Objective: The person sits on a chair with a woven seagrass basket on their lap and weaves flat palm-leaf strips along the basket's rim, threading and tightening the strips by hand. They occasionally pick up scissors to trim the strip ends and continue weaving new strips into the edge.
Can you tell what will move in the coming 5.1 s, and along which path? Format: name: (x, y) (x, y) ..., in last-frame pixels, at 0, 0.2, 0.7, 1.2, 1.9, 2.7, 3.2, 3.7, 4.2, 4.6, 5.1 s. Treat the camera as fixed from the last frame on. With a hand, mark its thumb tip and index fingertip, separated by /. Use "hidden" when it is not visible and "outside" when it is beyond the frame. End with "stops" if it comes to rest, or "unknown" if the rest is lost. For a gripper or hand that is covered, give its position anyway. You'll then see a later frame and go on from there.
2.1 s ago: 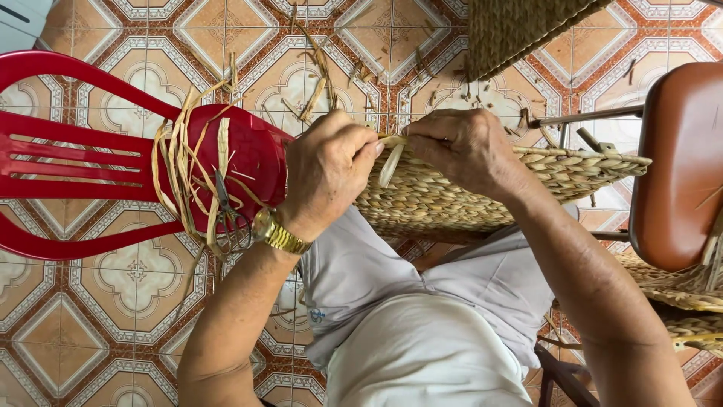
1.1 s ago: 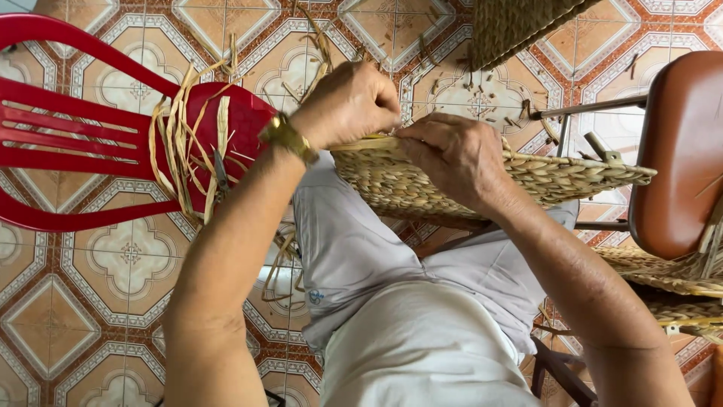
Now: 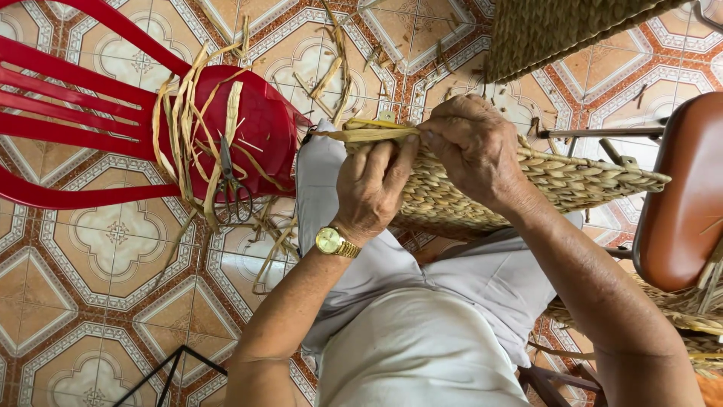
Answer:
woven seagrass basket panel: (491, 190) (489, 189) (489, 189) (497, 193) (509, 188) (505, 188) (508, 191) (502, 193) (500, 185) (495, 188) (493, 189)
flat palm-leaf weaving strip: (367, 135) (367, 134) (367, 136) (376, 138) (375, 138) (390, 165) (404, 173) (324, 99) (493, 88) (498, 79) (501, 93)
left hand: (400, 164)/(414, 138) (407, 168)/(414, 138) (403, 167)/(406, 140) (405, 149)/(405, 144) (405, 154)/(406, 158) (376, 187)/(378, 173) (388, 180)/(375, 190) (235, 52)/(236, 26) outside (412, 50)/(415, 52) (422, 87)/(417, 87)
right hand: (427, 132)/(425, 126) (427, 133)/(425, 125) (417, 155)/(411, 142) (425, 155)/(420, 141) (420, 148)/(425, 130) (419, 152)/(423, 146) (402, 171)/(402, 156) (402, 167)/(405, 160) (413, 159)/(412, 149) (420, 150)/(419, 147) (419, 148)/(416, 141)

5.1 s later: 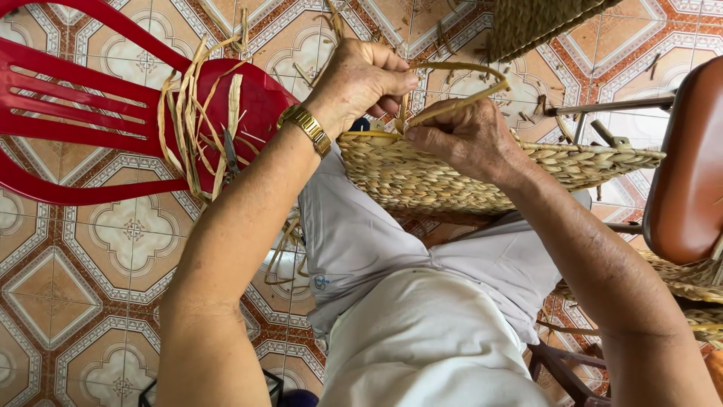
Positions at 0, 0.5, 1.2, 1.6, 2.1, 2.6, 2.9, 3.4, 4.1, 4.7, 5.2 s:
woven seagrass basket panel: (491, 175) (489, 176) (482, 178) (481, 180) (485, 175) (495, 174) (489, 175) (485, 180) (498, 179) (492, 163) (509, 157)
flat palm-leaf weaving strip: (495, 75) (493, 60) (496, 55) (494, 49) (477, 36) (465, 41) (340, 268) (391, 238) (305, 93) (390, 58) (430, 27)
left hand: (413, 75)/(409, 75) (414, 86)/(407, 87) (415, 94)/(410, 90) (415, 98)/(407, 90) (398, 147)/(392, 141) (387, 147)/(386, 148) (256, 366)/(241, 379) (391, 185)/(398, 168) (335, 114)/(369, 117) outside outside
right hand: (413, 137)/(410, 130) (414, 135)/(413, 132) (413, 134)/(414, 131) (413, 132)/(412, 128) (409, 129)/(408, 131) (405, 132)/(409, 133) (412, 133)/(415, 136) (415, 153)/(416, 143) (406, 167)/(403, 141) (405, 140)/(413, 131) (426, 140)/(435, 122)

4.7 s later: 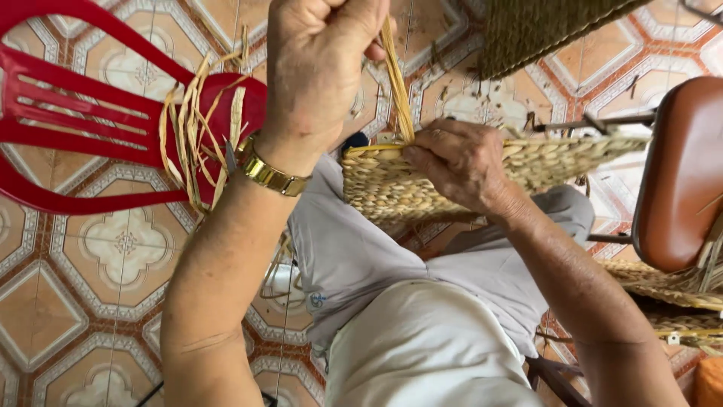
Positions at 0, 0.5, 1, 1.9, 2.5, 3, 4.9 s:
woven seagrass basket panel: (491, 175) (507, 169) (511, 175) (504, 174) (509, 177) stops
flat palm-leaf weaving strip: (395, 74) (433, 44) (448, 54) (470, 68) (459, 56) (360, 255) (424, 51)
left hand: outside/(394, 7) outside unknown
right hand: (407, 151)/(414, 143) (427, 151)/(435, 134) (428, 155)/(437, 144) (429, 151)/(439, 133) (441, 138)/(441, 146) (431, 161)/(441, 138) (420, 156)/(433, 145)

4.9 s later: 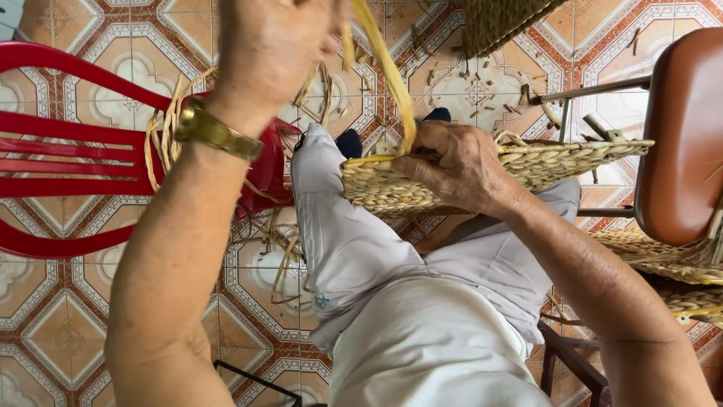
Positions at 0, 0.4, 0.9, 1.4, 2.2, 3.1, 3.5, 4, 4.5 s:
woven seagrass basket panel: (495, 174) (493, 177) (493, 175) (498, 176) (488, 184) (489, 187) (493, 183) stops
flat palm-leaf weaving strip: (386, 66) (401, 100) (394, 135) (413, 118) (352, 260) (379, 200) (392, 173) (363, 185) (333, 197)
left hand: outside (400, 63)/(400, 71) (406, 108)/(401, 116) (386, 172)/(376, 151) (365, 231)/(355, 206) (384, 222)/(374, 172) (370, 195)/(375, 187) (387, 185)/(381, 188) (288, 208)/(261, 219)
right hand: (400, 168)/(412, 154) (406, 170)/(408, 154) (397, 167)/(413, 141) (404, 171)/(403, 156) (412, 183)/(407, 159) (398, 189)/(399, 168) (400, 182)/(404, 161) (407, 180)/(403, 163) (393, 186)/(397, 168)

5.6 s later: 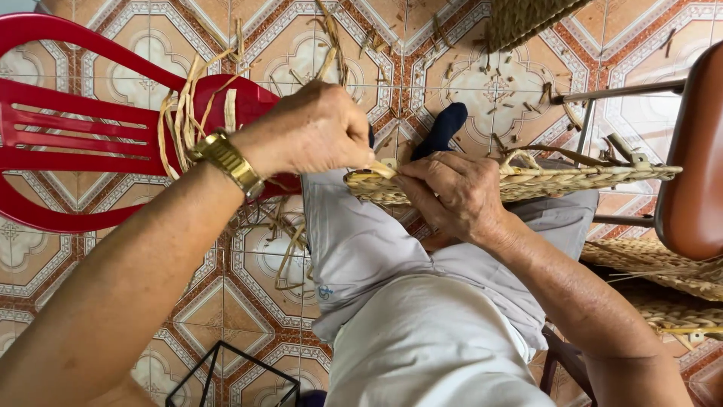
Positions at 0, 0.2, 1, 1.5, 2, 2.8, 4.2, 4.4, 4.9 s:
woven seagrass basket panel: (506, 183) (502, 181) (509, 172) (517, 175) (520, 178) (510, 179) (501, 199) stops
flat palm-leaf weaving strip: (382, 170) (380, 165) (382, 181) hidden hidden hidden (323, 228) (303, 225) (363, 186)
left hand: (367, 158)/(352, 157) (367, 157)/(354, 150) (368, 177)/(363, 176) (425, 173)/(435, 168) (441, 169)/(439, 160) (396, 167)/(392, 167) (340, 214)/(339, 204) (285, 235)/(285, 223) (351, 205)/(337, 205)
right hand: (398, 182)/(409, 170) (396, 180)/(408, 169) (403, 186)/(413, 172) (440, 167)/(428, 160) (439, 173)/(433, 170) (440, 155)/(440, 163) (408, 179)/(394, 169) (403, 181)/(386, 170) (396, 180)/(382, 171)

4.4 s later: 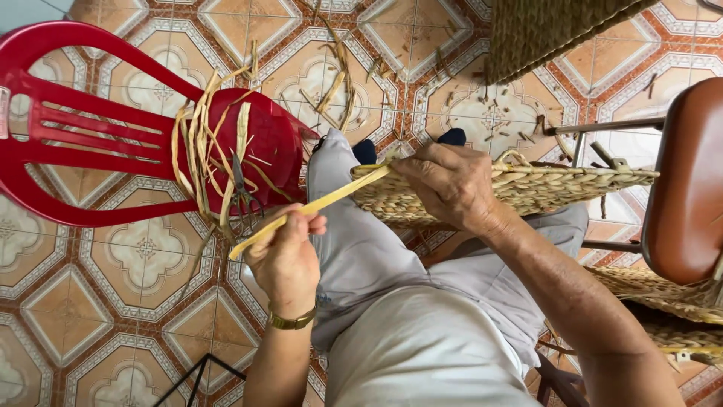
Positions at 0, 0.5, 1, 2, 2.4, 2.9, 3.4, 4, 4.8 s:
flat palm-leaf weaving strip: (311, 208) (370, 174) (385, 166) (380, 177) (378, 180) (367, 216) (340, 214) (331, 207) (378, 151)
left hand: (293, 216)/(294, 205) (358, 190)/(343, 192) (390, 181)/(382, 185) (381, 185)/(383, 183) (386, 196)/(381, 196) (366, 169)/(379, 175) (305, 243)/(314, 250) (275, 259)/(253, 242) (358, 149)/(354, 137)
right hand: (408, 172)/(393, 159) (401, 171)/(389, 160) (397, 169)/(394, 157) (395, 169)/(392, 151) (394, 181)/(393, 153) (395, 187)/(391, 159) (401, 172)/(391, 163) (402, 163)/(398, 157) (388, 168)/(392, 149)

